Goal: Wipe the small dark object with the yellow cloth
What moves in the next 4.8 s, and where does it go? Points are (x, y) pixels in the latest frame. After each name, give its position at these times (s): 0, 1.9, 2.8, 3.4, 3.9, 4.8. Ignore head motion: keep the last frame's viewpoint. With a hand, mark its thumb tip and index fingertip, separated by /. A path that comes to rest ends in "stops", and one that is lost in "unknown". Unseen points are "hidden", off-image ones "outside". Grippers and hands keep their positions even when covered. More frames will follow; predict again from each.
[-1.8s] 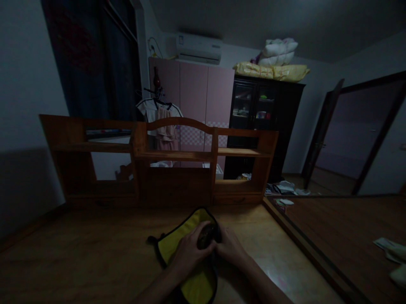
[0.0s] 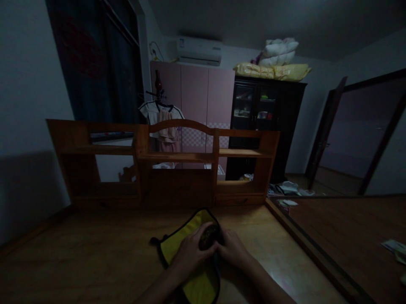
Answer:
right hand: (217, 244)/(212, 231) (217, 236)/(213, 231) (215, 240)/(214, 230) (215, 236)/(213, 230) (217, 236)/(213, 233) (215, 241)/(213, 231)

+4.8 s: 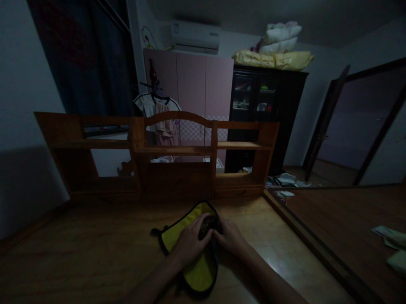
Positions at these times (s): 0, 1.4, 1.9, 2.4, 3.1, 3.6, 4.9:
left hand: (210, 231)/(212, 215) (204, 218)/(207, 215) (206, 220)/(209, 216) stops
right hand: (214, 231)/(212, 222) (215, 228)/(212, 211) (214, 223)/(213, 216) (215, 223)/(216, 228) (215, 224)/(216, 227) (215, 223)/(212, 224) (214, 225)/(211, 223)

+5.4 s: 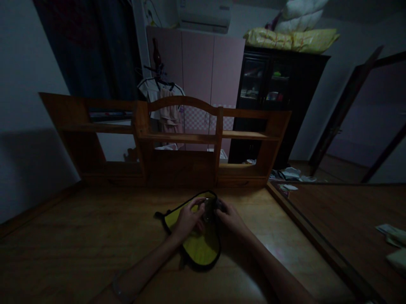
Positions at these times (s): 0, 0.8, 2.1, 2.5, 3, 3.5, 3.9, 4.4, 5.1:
small dark object: (208, 210) (211, 202) (208, 203) (208, 203) (206, 205) stops
yellow cloth with dark trim: (198, 232) hidden (210, 228) (210, 228) (211, 229) (209, 228) (210, 228) (209, 229) (210, 224)
left hand: (206, 205)/(205, 200) (205, 203)/(203, 192) (210, 209)/(204, 193) stops

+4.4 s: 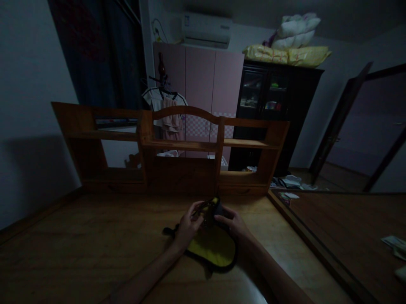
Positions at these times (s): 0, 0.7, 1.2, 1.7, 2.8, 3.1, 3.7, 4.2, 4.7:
small dark object: (205, 211) (205, 212) (203, 213) (203, 213) (203, 215) (203, 215) (204, 217) stops
left hand: (204, 216)/(204, 204) (203, 220)/(205, 204) (204, 218)/(203, 206) (206, 217)/(203, 208) (206, 221)/(205, 209) (207, 223)/(206, 209) (206, 225)/(208, 208) (210, 222)/(208, 209) (208, 225)/(208, 212)

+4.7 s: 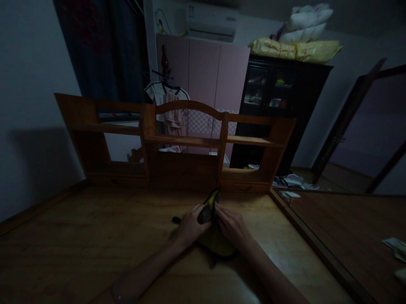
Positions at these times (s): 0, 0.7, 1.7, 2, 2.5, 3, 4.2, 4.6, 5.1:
small dark object: (205, 215) (206, 214) (206, 210) (207, 211) (213, 219) stops
yellow cloth with dark trim: (214, 231) (214, 236) (209, 243) (196, 245) (196, 235) stops
left hand: (210, 220)/(210, 208) (209, 219)/(210, 205) (210, 210)/(210, 201) (210, 212)/(210, 199) (218, 227)/(220, 204) (216, 224)/(217, 204) stops

